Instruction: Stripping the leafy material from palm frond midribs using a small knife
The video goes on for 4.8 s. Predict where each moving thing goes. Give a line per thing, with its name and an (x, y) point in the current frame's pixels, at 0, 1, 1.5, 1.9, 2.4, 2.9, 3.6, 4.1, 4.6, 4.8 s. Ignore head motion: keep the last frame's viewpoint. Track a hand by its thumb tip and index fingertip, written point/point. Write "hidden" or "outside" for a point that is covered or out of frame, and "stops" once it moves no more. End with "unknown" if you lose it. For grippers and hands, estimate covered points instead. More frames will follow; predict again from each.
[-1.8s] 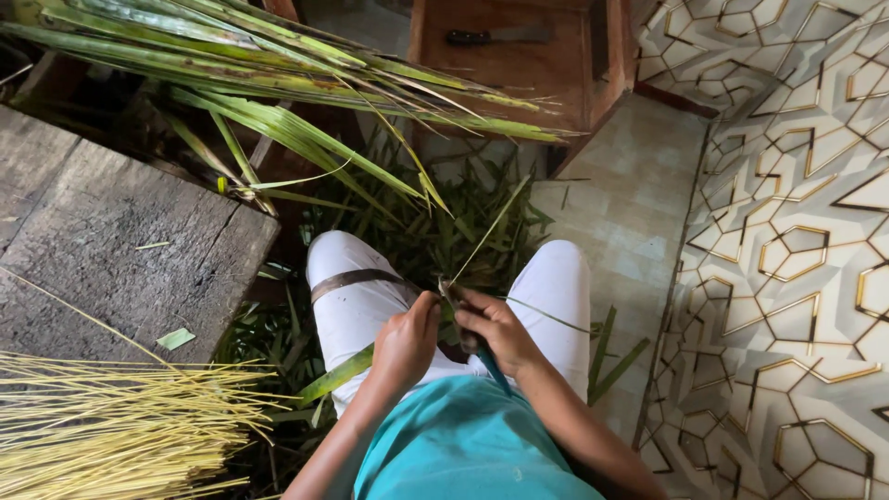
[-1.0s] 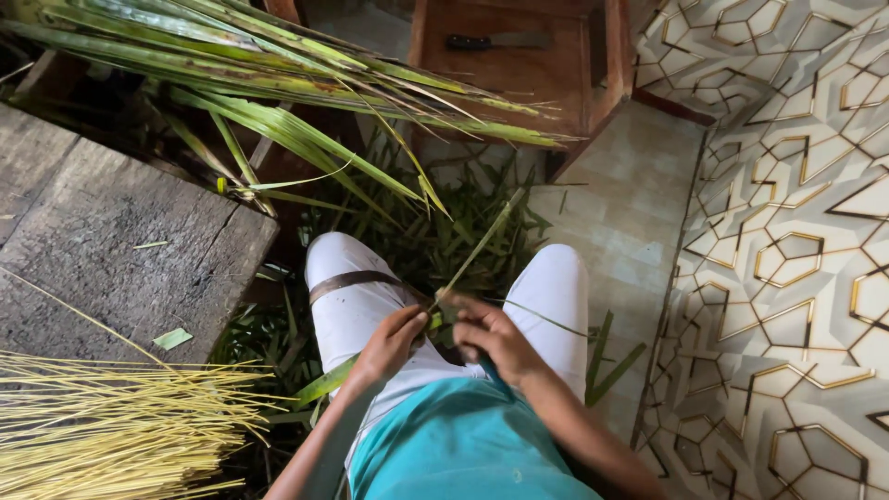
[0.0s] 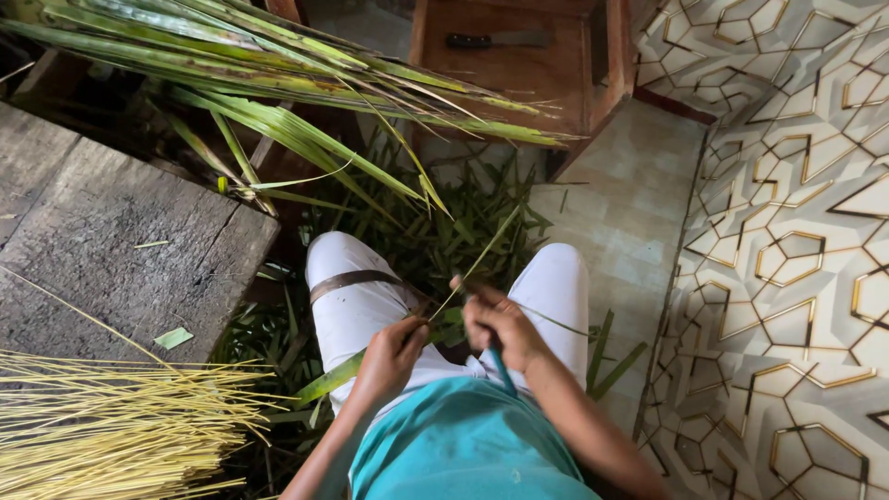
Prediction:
small knife with blue handle: (490, 337) (509, 318) (475, 347) (474, 345) (477, 327) (513, 298) (487, 329) (474, 342) (517, 296) (487, 337)
green palm leaflet with thin midrib: (442, 306) (448, 310) (450, 305) (449, 307) (441, 287) (440, 295) (452, 290) (442, 291) (452, 299) (450, 294)
left hand: (428, 329)/(432, 325) (418, 335)/(428, 336) (434, 314)/(441, 327) (429, 318)/(434, 331) (422, 311)/(426, 330) (413, 325)/(418, 343) (430, 319)/(433, 339) (424, 317)/(430, 331) (432, 336)/(425, 358) (426, 321)/(423, 351)
right hand: (469, 303)/(458, 280) (496, 280)/(484, 248) (451, 323)/(455, 330) (455, 326)/(451, 320) (459, 299)/(448, 270) (500, 279)/(495, 249) (471, 296)/(465, 280) (456, 317)/(448, 291) (506, 262)/(500, 236) (467, 308)/(460, 283)

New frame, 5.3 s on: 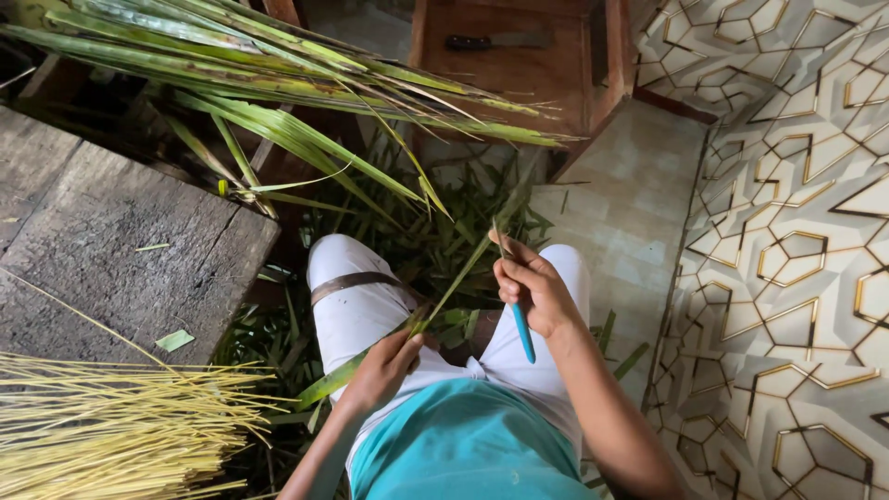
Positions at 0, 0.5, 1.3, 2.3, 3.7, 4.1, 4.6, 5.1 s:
small knife with blue handle: (514, 299) (483, 334) (495, 341) (492, 327) (482, 348) (524, 305) (524, 299) (479, 346)
left hand: (422, 335)/(419, 364) (425, 332)/(420, 323) (425, 331)/(429, 343) (437, 323)/(445, 324) (439, 325)/(438, 349) (428, 333)/(422, 345) (417, 336)/(423, 312) (447, 336)/(434, 298)
right hand: (501, 264)/(496, 234) (466, 311)/(450, 283) (481, 306)/(467, 271) (480, 297)/(479, 275) (464, 325)/(449, 298) (512, 268)/(504, 240) (514, 260)/(503, 231) (466, 313)/(452, 282)

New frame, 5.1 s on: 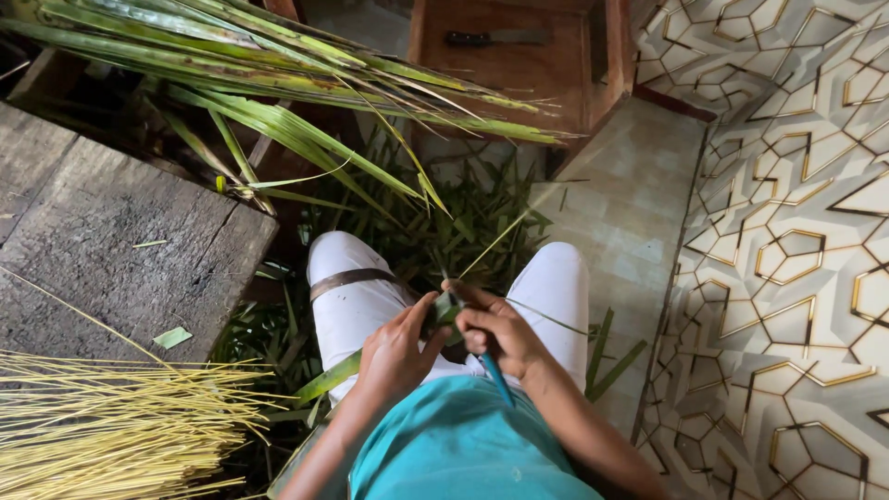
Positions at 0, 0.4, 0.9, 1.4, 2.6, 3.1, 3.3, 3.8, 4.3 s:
small knife with blue handle: (478, 344) (492, 354) (473, 348) (479, 345) (527, 300) (495, 349) (521, 307) (510, 324) (490, 347)
left hand: (446, 335)/(434, 296) (424, 320)/(429, 319) (437, 314)/(436, 333) (441, 316)/(445, 321) (436, 343)/(427, 313) (435, 321)/(427, 343) (428, 328)/(421, 350) (427, 331)/(430, 323) (436, 327)/(437, 320)
right hand: (465, 312)/(452, 281) (466, 325)/(461, 311) (450, 335)/(457, 329) (460, 324)/(460, 317) (518, 263)/(506, 239) (473, 317)/(461, 289) (509, 268)/(499, 241) (492, 291)/(484, 273) (473, 315)/(462, 289)

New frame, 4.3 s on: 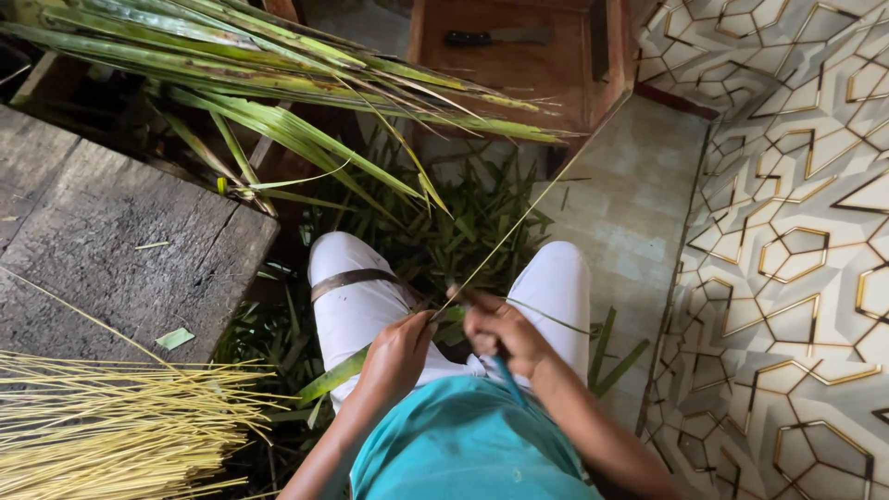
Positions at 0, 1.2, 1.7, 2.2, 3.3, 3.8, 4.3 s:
small knife with blue handle: (490, 347) (474, 345) (478, 346) (524, 293) (506, 328) (486, 352) (529, 299)
left hand: (435, 327)/(436, 320) (442, 320)/(446, 319) (440, 317)/(443, 333) (425, 323)/(433, 330) (432, 323)/(436, 318) (442, 317)/(440, 346) (429, 337)/(416, 360)
right hand: (472, 315)/(461, 289) (457, 330)/(452, 316) (461, 331)/(454, 318) (513, 260)/(509, 239) (491, 294)/(477, 272) (469, 329)/(456, 300) (514, 262)/(507, 242)

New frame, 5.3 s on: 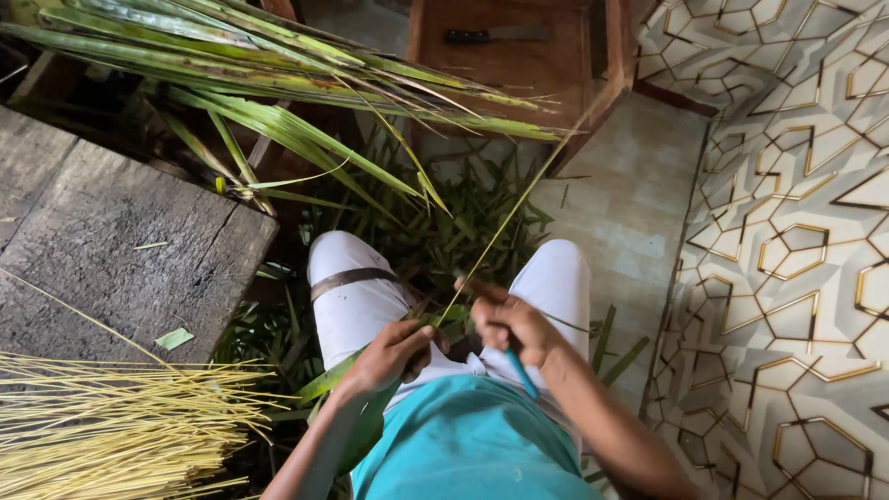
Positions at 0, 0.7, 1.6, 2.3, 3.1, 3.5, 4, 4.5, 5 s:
small knife with blue handle: (500, 340) (514, 312) (476, 348) (482, 347) (483, 340) (523, 303) (513, 321) (507, 326) (484, 345)
left hand: (430, 327)/(430, 354) (428, 336)/(419, 345) (439, 315)/(440, 311) (437, 315)/(449, 321) (436, 306)/(451, 311) (433, 329)/(439, 332) (431, 320)/(429, 346) (427, 324)/(420, 351) (442, 323)/(448, 313)
right hand: (478, 306)/(465, 283) (494, 277)/(481, 253) (458, 320)/(460, 317) (464, 323)/(453, 308) (464, 314)/(452, 283) (508, 266)/(497, 241) (493, 287)/(477, 268) (486, 289)/(470, 269) (470, 309)/(461, 294)

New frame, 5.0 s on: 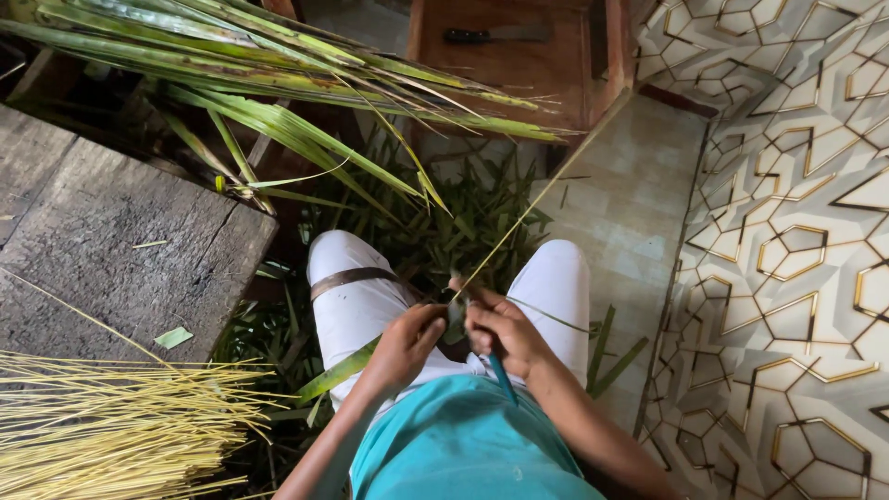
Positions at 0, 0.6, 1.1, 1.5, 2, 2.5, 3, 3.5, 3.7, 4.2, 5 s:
small knife with blue handle: (485, 344) (482, 354) (470, 341) (474, 345) (499, 326) (479, 339) (507, 324) (495, 335) (494, 333) (486, 341) (533, 290)
green palm leaflet with thin midrib: (481, 265) (472, 268) (469, 265) (488, 267) (483, 265) (485, 262) (492, 259) (480, 257) (475, 254) (491, 251) (481, 237)
left hand: (444, 322)/(449, 312) (440, 319)/(436, 308) (441, 320)/(443, 314) (448, 315)/(454, 328) (441, 315)/(451, 327) (452, 327)/(448, 317) (436, 327)/(433, 345) (438, 314)/(439, 336) (429, 310)/(428, 328) (437, 320)/(425, 324) (421, 305)/(429, 299)
right hand: (472, 309)/(462, 294) (460, 325)/(454, 313) (452, 323)/(447, 311) (448, 329)/(453, 329) (485, 295)/(482, 293) (457, 316)/(446, 282) (485, 290)/(473, 279) (479, 300)/(464, 280) (473, 297)/(457, 279) (467, 304)/(454, 288) (529, 244)/(519, 223)

